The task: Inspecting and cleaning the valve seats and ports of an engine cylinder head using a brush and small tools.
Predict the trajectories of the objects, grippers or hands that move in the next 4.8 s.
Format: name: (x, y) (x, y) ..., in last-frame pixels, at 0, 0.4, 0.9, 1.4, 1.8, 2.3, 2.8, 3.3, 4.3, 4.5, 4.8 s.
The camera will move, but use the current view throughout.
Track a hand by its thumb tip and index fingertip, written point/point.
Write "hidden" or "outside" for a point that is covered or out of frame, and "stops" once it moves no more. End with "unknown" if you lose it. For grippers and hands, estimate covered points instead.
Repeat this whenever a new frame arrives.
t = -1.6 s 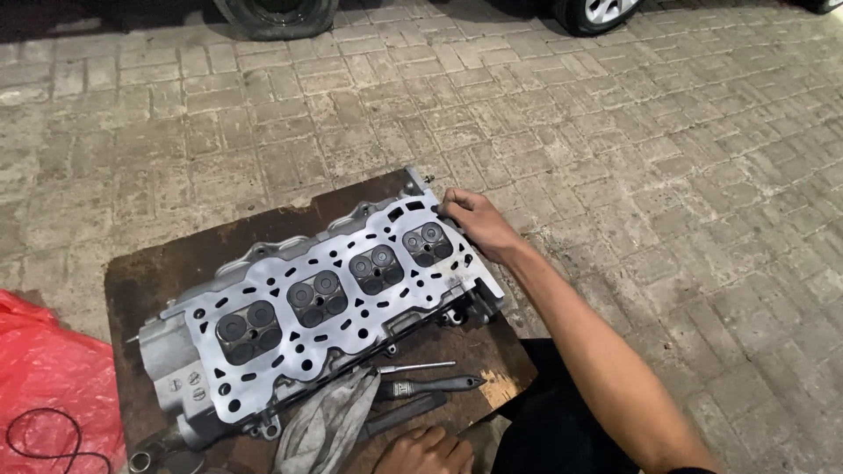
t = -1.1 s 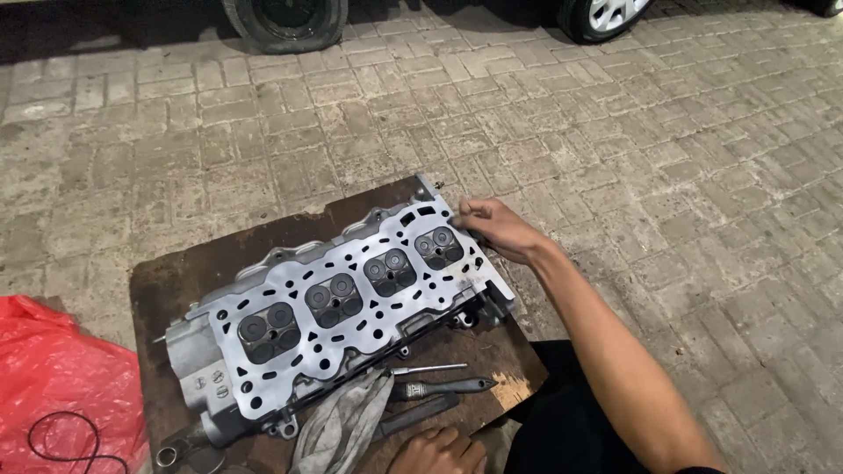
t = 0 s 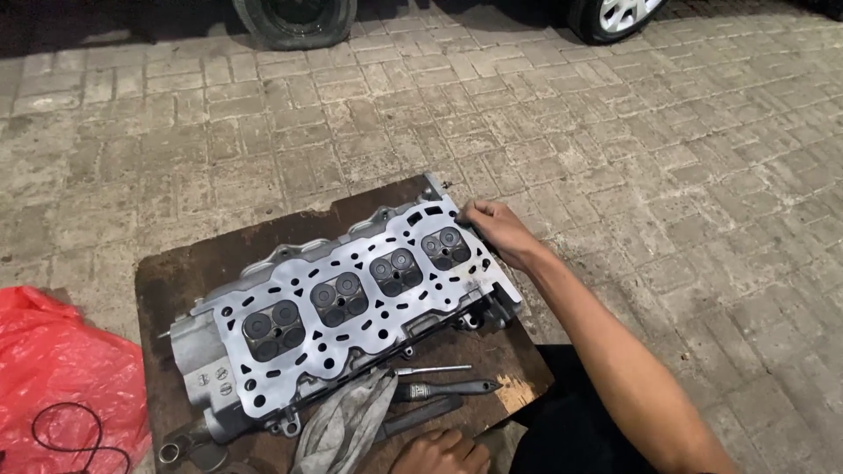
small dark gray piece of sandpaper: (465, 215) (463, 212) (460, 208) (462, 208) (464, 207) (487, 215) (438, 295) (395, 372) (389, 376) stops
left hand: (481, 457)/(470, 457) (481, 457)/(469, 459) (480, 456)/(466, 459) (479, 460)/(467, 464) (476, 461)/(464, 466) (476, 463)/(464, 469) (439, 426)/(443, 421) (394, 403)/(384, 396) (393, 405)/(376, 385) (391, 394)/(377, 389) (372, 388)/(366, 384)
right hand: (461, 218)/(461, 225) (463, 216)/(455, 215) (458, 215)/(452, 213) (457, 222)/(450, 203) (461, 220)/(453, 204) (484, 218)/(480, 215) (436, 307)/(433, 306) (408, 392)/(394, 381) (398, 395)/(388, 386) (397, 392)/(380, 377) (398, 380)/(383, 368)

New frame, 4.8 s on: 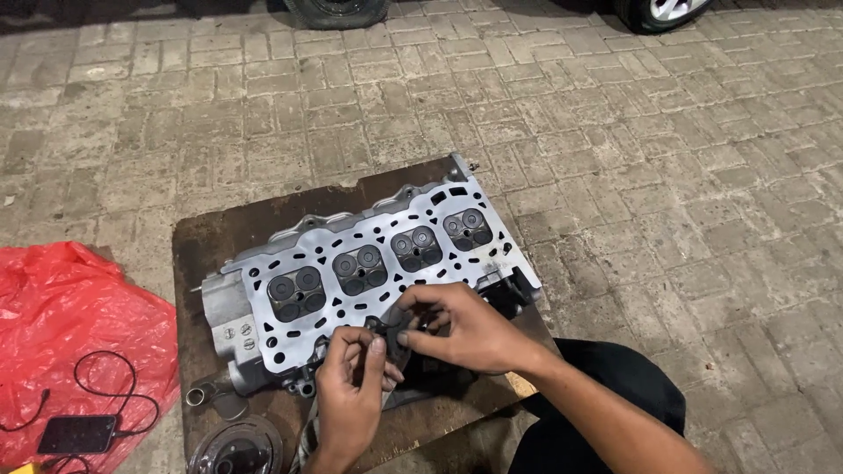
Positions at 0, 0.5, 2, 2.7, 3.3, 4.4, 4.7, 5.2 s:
left hand: (383, 348)/(377, 345) (387, 354)/(389, 349) (397, 364)/(388, 349) (378, 352)/(380, 350) (381, 356)/(381, 350) (385, 356)/(382, 343) (379, 352)/(387, 355) (391, 356)/(395, 351)
right hand: (408, 340)/(395, 327) (399, 345)/(407, 343) (403, 342)/(409, 328) (410, 334)/(401, 316) (418, 317)/(411, 303) (412, 345)/(390, 337) (410, 341)/(395, 342) (409, 340)/(394, 343)

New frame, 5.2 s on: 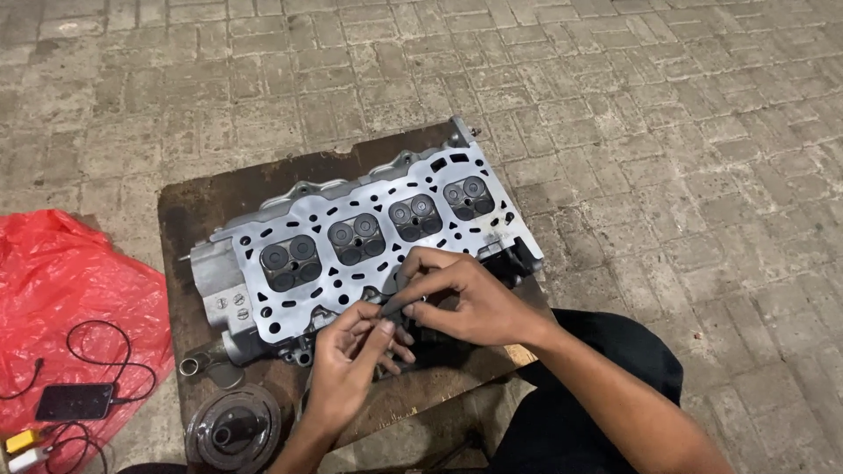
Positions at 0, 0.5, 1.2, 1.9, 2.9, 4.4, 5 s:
small dark gray piece of sandpaper: (394, 304) (390, 308) (382, 302) (385, 302) (430, 268) (508, 168) (506, 151)
left hand: (391, 329)/(396, 324) (395, 335)/(394, 320) (377, 311)/(388, 304) (372, 312)/(390, 305) (411, 341)/(418, 319) (419, 325)/(399, 265) (418, 328)/(402, 265)
right hand: (412, 313)/(396, 316) (402, 331)/(399, 318) (401, 313)/(379, 299) (403, 308)/(391, 304) (445, 274)/(434, 269) (501, 175)/(497, 173) (498, 161)/(496, 156)

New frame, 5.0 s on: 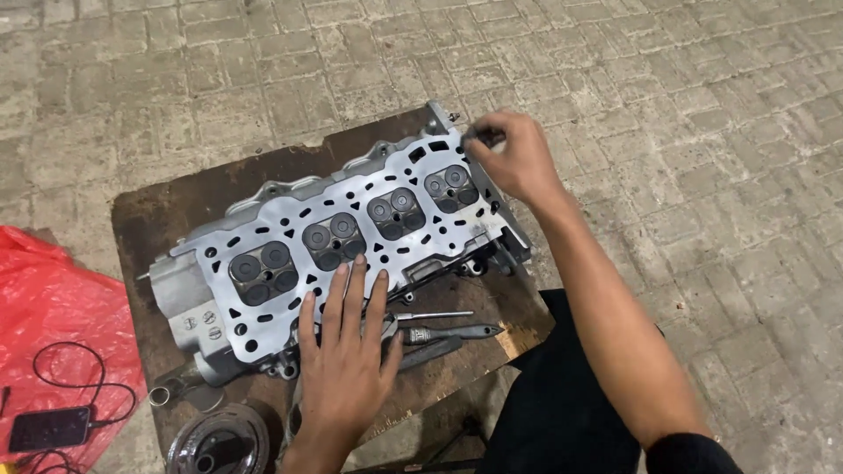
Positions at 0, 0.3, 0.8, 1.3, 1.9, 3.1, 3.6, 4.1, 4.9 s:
small dark gray piece of sandpaper: (479, 138) (497, 181) (491, 167) (477, 161) (485, 164) (491, 167) (492, 164) (490, 168) (483, 149)
left hand: (401, 337)/(377, 273) (402, 339)/(376, 276) (402, 344)/(382, 279) (431, 370)/(443, 328) (409, 357)/(410, 301) (417, 363)/(413, 302) stops
right hand: (472, 150)/(470, 145) (491, 185)/(487, 180) (483, 178)/(482, 173) (479, 169)/(475, 159) (481, 178)/(474, 171) (480, 177)/(485, 178) (481, 175)/(485, 177) (481, 178)/(492, 181) (469, 161)/(482, 166)

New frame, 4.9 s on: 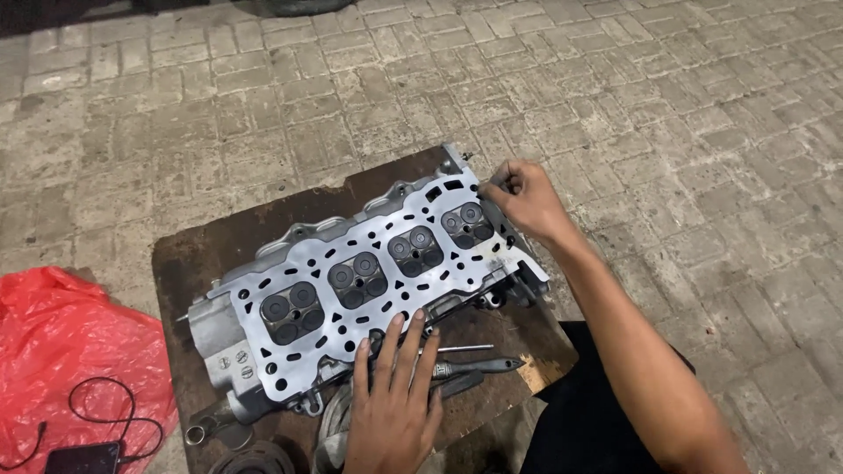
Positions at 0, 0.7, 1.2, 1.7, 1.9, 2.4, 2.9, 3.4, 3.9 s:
small dark gray piece of sandpaper: (497, 183) (506, 204) (509, 207) (501, 196) (506, 203) (501, 201) (494, 191) (485, 184) (488, 184)
right hand: (483, 194)/(496, 199) (495, 213)/(507, 216) (499, 215)/(509, 219) (493, 204)/(502, 207) (503, 212)/(502, 211) (500, 208)/(503, 214) (491, 190)/(494, 198) (483, 184)/(489, 191) (483, 187)/(487, 192)

